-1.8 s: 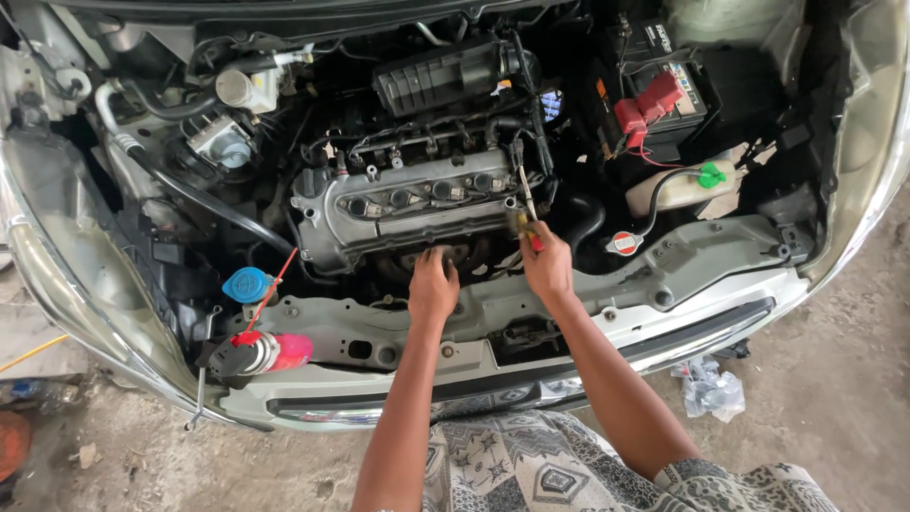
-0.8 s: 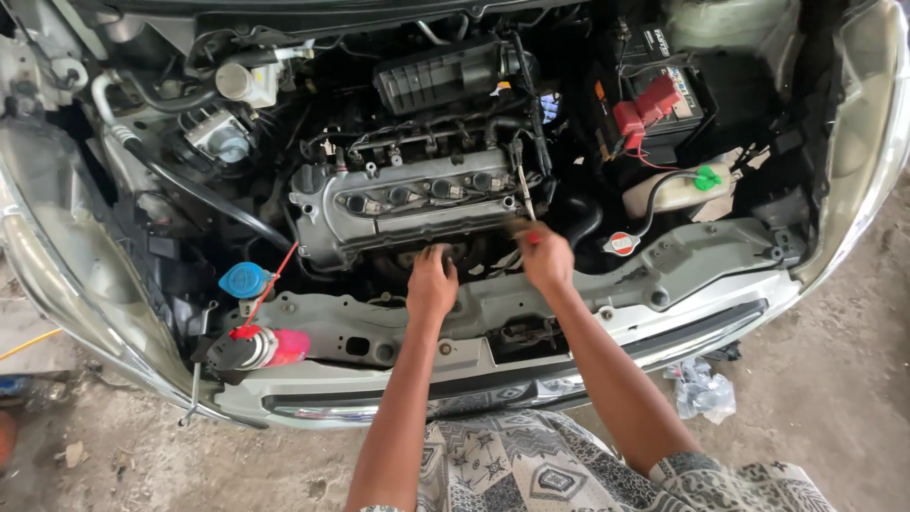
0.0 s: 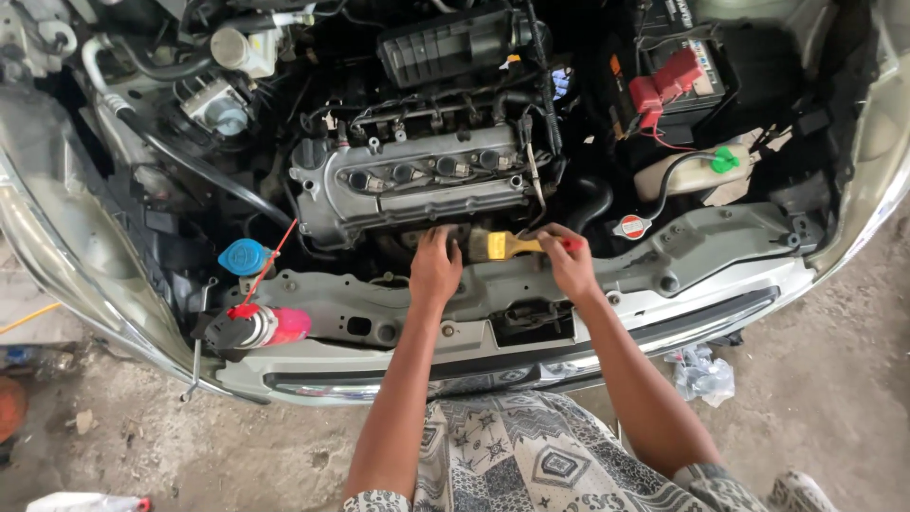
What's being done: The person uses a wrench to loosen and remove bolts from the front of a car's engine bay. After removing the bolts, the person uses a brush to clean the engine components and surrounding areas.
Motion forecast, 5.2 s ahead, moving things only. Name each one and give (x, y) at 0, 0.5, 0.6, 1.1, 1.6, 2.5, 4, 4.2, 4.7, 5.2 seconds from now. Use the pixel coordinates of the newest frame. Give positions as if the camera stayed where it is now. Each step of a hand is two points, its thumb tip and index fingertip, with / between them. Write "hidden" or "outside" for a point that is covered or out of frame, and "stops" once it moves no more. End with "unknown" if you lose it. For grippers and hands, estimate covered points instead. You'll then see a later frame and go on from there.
yellow paintbrush with red tip: (518, 245) (606, 244) (587, 266) (608, 277) (550, 302) (495, 264) (457, 215) (470, 205) (450, 215) (414, 238)
left hand: (451, 242)/(449, 229) (452, 238)/(454, 227) (454, 237)/(456, 227) (472, 264)/(473, 250) (471, 268)/(472, 256) (453, 273)/(456, 254) (437, 240)/(424, 221) (435, 245)/(421, 226) (422, 238)/(410, 225) (409, 256)/(393, 240)
right hand: (539, 234)/(535, 237) (612, 233)/(610, 233) (604, 248)/(596, 246) (609, 266)/(607, 265) (556, 288)/(551, 280) (483, 271)/(486, 259) (451, 215)/(455, 203) (462, 211)/(463, 200) (438, 229)/(439, 219) (415, 248)/(404, 232)

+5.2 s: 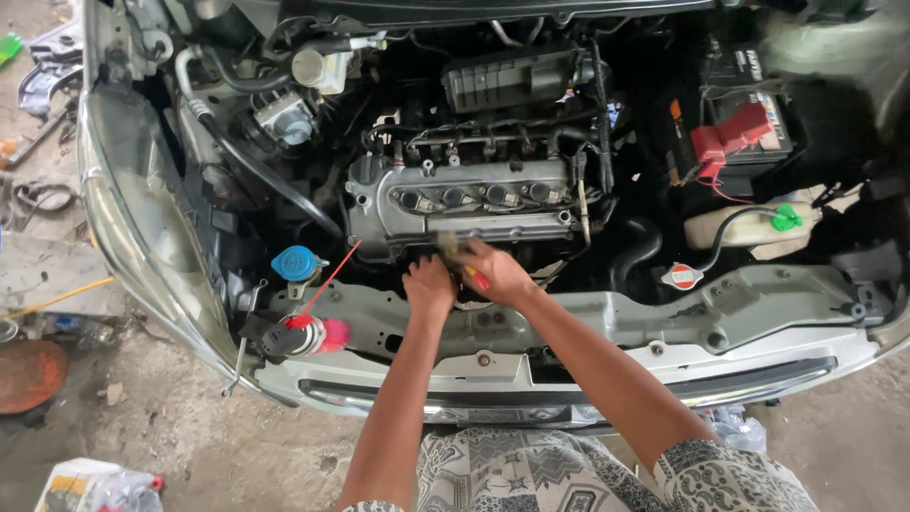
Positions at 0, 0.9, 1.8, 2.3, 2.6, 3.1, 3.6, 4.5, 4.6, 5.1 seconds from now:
yellow paintbrush with red tip: (462, 263) (463, 261) (460, 265) (479, 238) (469, 243) (391, 218) (372, 207) (387, 214) (391, 195) (430, 212)
left hand: (450, 276)/(435, 259) (440, 265)/(428, 247) (436, 262)/(426, 245) (436, 264)/(425, 245) (436, 260)/(422, 244) (402, 266)/(395, 249) (395, 264)/(396, 256) (394, 257)/(388, 241) (393, 256)/(381, 237) (409, 257)/(389, 231)
right hand: (462, 272)/(453, 256) (460, 267)/(453, 255) (455, 266)/(452, 252) (470, 245)/(469, 234) (460, 253)/(460, 243) (380, 226)/(378, 211) (364, 211)/(362, 200) (378, 215)/(376, 208) (382, 205)/(377, 196) (425, 211)/(424, 203)

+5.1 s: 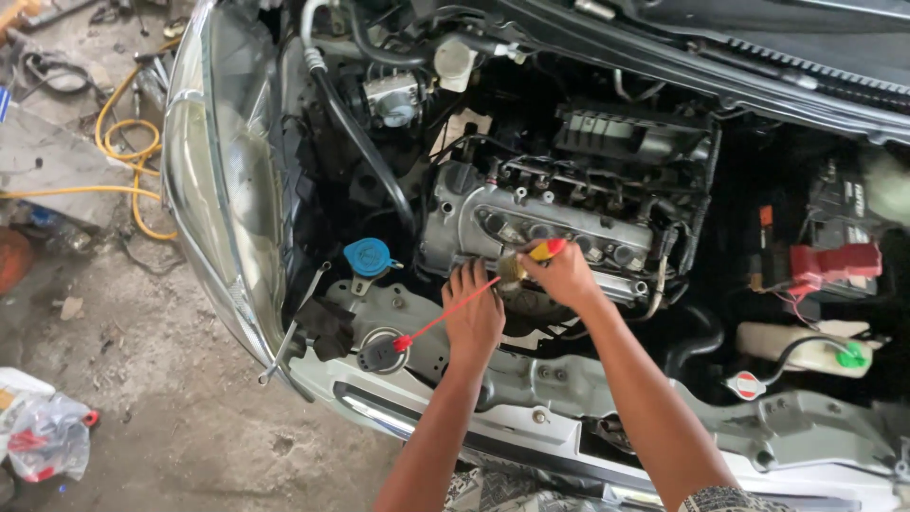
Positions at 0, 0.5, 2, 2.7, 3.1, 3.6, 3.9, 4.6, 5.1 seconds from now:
yellow paintbrush with red tip: (532, 256) (628, 301) (628, 336) (632, 316) (649, 321) stops
left hand: (493, 294)/(481, 262) (514, 299)/(508, 276) (584, 367)/(574, 348) (587, 367)/(577, 349) (581, 346)/(570, 325) (586, 341)/(575, 322) (585, 339)/(575, 321) stops
right hand: (526, 254)/(528, 245) (616, 301)/(621, 292) (623, 332)/(630, 324) (616, 322)/(626, 313) (636, 320)/(643, 316) (627, 315)/(637, 309) (630, 317)/(637, 310) (638, 321)/(644, 320) (631, 318)/(640, 311)

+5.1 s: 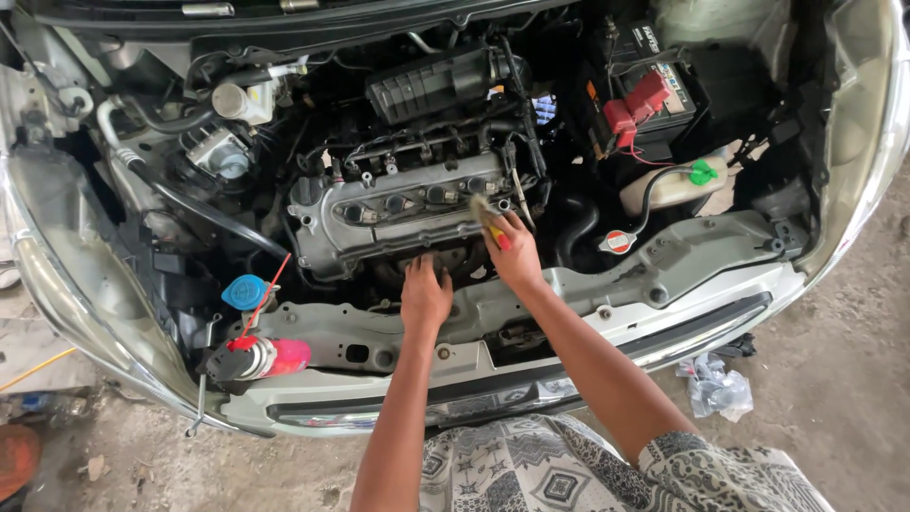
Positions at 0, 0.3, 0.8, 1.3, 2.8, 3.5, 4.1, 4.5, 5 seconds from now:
yellow paintbrush with red tip: (491, 226) (486, 229) (476, 234) (482, 246) (478, 231) (499, 221) (498, 228) (487, 236) (504, 222)
pink spray can with red straw: (264, 358) (264, 358) (264, 358) (264, 358) (409, 245) (413, 246) stops
left hand: (442, 269)/(431, 259) (442, 268)/(432, 258) (441, 268)/(431, 257) (423, 315)/(426, 300) (432, 248)/(388, 230) (432, 261)/(414, 222) (432, 260)/(422, 224) (434, 259)/(427, 226) (433, 265)/(430, 224)
right hand: (479, 232)/(483, 222) (475, 238)/(476, 226) (470, 244)/(469, 233) (479, 249)/(481, 244) (475, 240)/(475, 227) (483, 231)/(489, 225) (483, 237)/(489, 225) (481, 243)/(484, 231) (495, 237)/(493, 226)

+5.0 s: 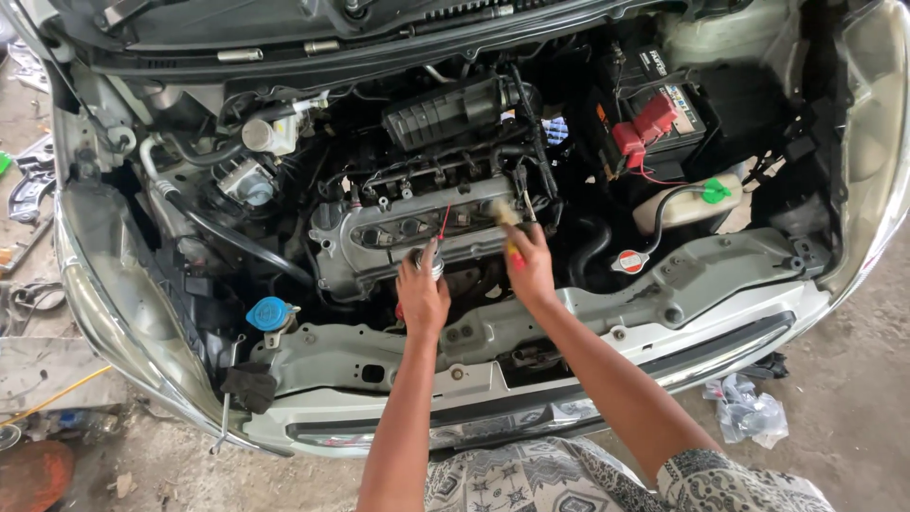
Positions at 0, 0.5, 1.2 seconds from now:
yellow paintbrush with red tip: (510, 239) (480, 253) (481, 242)
right hand: (501, 253)/(500, 243) (480, 254)/(480, 243) (475, 247)/(474, 238)

